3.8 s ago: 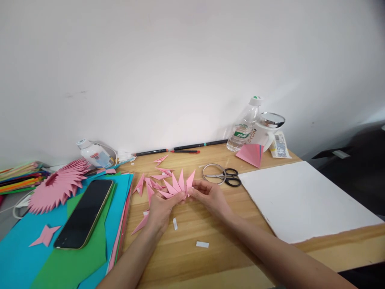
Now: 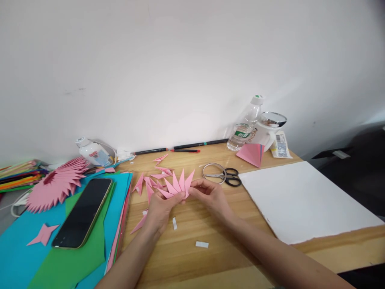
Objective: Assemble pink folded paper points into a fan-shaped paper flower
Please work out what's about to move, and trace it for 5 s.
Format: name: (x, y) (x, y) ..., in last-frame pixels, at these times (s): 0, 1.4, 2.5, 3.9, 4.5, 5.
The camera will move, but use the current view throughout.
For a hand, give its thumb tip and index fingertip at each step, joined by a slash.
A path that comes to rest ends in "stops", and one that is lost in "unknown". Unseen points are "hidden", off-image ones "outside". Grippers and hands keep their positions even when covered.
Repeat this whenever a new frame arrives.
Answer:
pink paper fan flower: (176, 187) (178, 188) (184, 207) (183, 214) (174, 185) (174, 185)
pink folded paper point: (189, 182) (190, 184) (205, 207) (203, 210) (186, 180) (186, 180)
left hand: (186, 193)/(185, 191) (189, 195)/(186, 196) (184, 205)/(190, 201) (183, 210)/(190, 206) (186, 192)/(184, 191) (186, 192)/(184, 190)
right hand: (189, 191)/(190, 188) (188, 195)/(192, 188) (193, 208)/(195, 203) (194, 207)/(190, 205) (190, 193)/(192, 187) (193, 195)/(189, 192)

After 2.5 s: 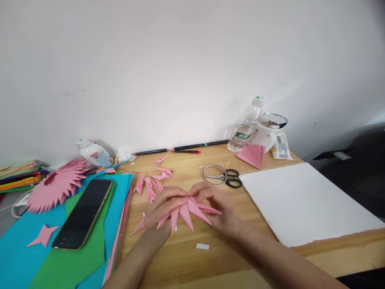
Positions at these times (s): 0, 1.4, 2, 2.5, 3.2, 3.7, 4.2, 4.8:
pink paper fan flower: (185, 209) (184, 215) (175, 186) (175, 186) (165, 182) (180, 191) (182, 196) (156, 178)
pink folded paper point: (206, 209) (204, 212) (186, 181) (187, 181) (173, 174) (195, 186) (199, 189) (166, 168)
white tape backing strip: hidden hidden (191, 188) (189, 190) (187, 212) (208, 216) stops
left hand: (184, 206)/(191, 202) (184, 212)/(191, 207) (187, 193)/(185, 192) (187, 193)/(185, 191) (176, 186)/(174, 186) (192, 198)/(190, 198) (194, 203)/(194, 201) (166, 180)/(163, 185)
right hand: (194, 209)/(196, 204) (195, 208)/(191, 206) (191, 195)/(192, 188) (194, 196)/(190, 193) (187, 207)/(189, 208) (191, 195)/(191, 192) (189, 197)/(192, 198) (187, 199)/(182, 193)

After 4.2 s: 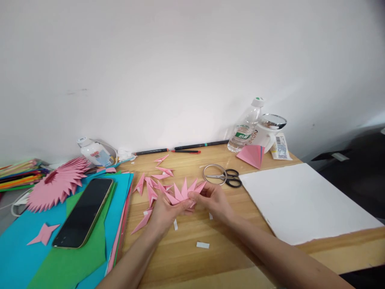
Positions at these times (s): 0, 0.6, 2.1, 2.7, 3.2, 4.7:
pink paper fan flower: (183, 195) (157, 177) (158, 177) (174, 184) (174, 185) (177, 186)
pink folded paper point: (199, 189) (167, 167) (167, 167) hidden hidden hidden
pink folded paper point: hidden hidden (181, 193) (193, 178) (191, 180) (191, 181)
left hand: (195, 202)/(194, 200) (166, 179)/(163, 184) (169, 179)/(166, 181) (186, 190)/(183, 189) (184, 189)/(183, 189) (189, 193)/(186, 190)
right hand: (190, 196)/(192, 197) (187, 198)/(183, 192) (185, 199)/(184, 197) (194, 184)/(194, 183) (193, 188)/(190, 187) (189, 192)/(192, 188)

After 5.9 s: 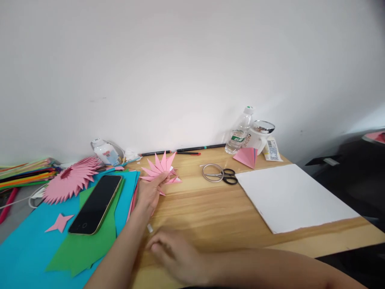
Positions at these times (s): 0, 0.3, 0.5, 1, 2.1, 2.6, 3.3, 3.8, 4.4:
pink paper fan flower: hidden (170, 172) (171, 173) (175, 178) (177, 182) stops
pink folded paper point: hidden (182, 166) (183, 168) (188, 173) (189, 180) stops
white tape backing strip: hidden (181, 174) (183, 176) (188, 181) hidden hidden hidden hidden hidden

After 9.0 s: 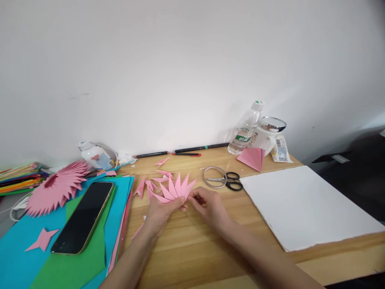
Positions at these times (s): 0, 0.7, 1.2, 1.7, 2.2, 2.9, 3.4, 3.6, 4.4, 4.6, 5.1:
pink paper fan flower: (176, 191) (178, 192) (177, 191) (177, 190) (177, 191) (175, 189) (174, 190) (175, 190) (168, 186) (178, 191) (182, 195)
pink folded paper point: (189, 188) (191, 188) (190, 188) (190, 188) (191, 189) (190, 189) (189, 189) (190, 188) (182, 178) (193, 185) (195, 188)
white tape backing strip: hidden hidden hidden hidden hidden (188, 197) (188, 197) (190, 198) outside stops
left hand: (188, 198)/(185, 190) (190, 199)/(187, 195) (188, 198)/(185, 193) (188, 198)/(186, 194) (188, 199)/(186, 195) (184, 198)/(180, 184) (183, 197)/(179, 184) (184, 198)/(182, 192) (177, 191)/(173, 185) (186, 197)/(184, 191) (186, 200)/(185, 198)
right hand: (190, 198)/(189, 202) (191, 200)/(192, 206) (192, 200)/(193, 205) (189, 198)/(188, 201) (190, 200)/(190, 204) (189, 198)/(194, 204) (186, 198)/(191, 197) (187, 195)/(189, 200) (184, 209)/(188, 208) (189, 197)/(190, 191) (189, 199)/(192, 198)

